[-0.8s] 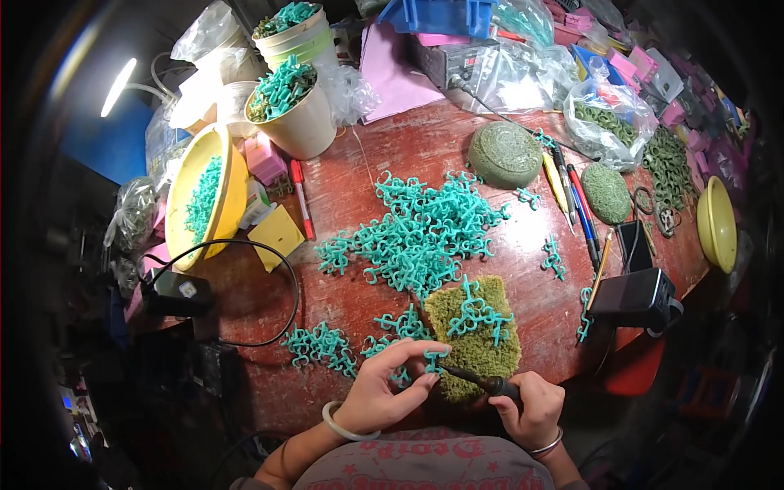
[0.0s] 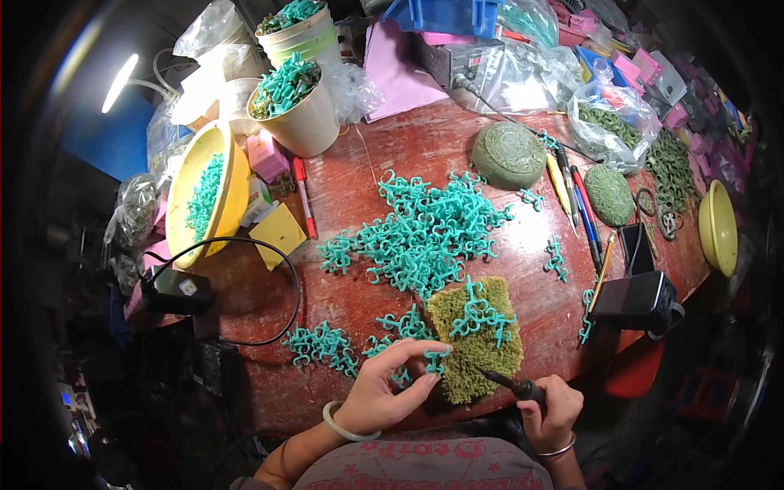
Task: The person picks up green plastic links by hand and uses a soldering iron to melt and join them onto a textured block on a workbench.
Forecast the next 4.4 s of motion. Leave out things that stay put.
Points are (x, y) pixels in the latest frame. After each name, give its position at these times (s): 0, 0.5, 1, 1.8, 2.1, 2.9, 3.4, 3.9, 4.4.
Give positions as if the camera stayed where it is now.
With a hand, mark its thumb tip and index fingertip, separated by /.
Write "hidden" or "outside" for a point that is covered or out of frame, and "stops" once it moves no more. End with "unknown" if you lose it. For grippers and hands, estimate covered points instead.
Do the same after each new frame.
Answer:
black soldering iron: (518, 387) (519, 381) (519, 380) (517, 387) (502, 390) stops
left hand: (433, 379)/(444, 350) (432, 376)/(441, 344) (433, 376)/(439, 338) stops

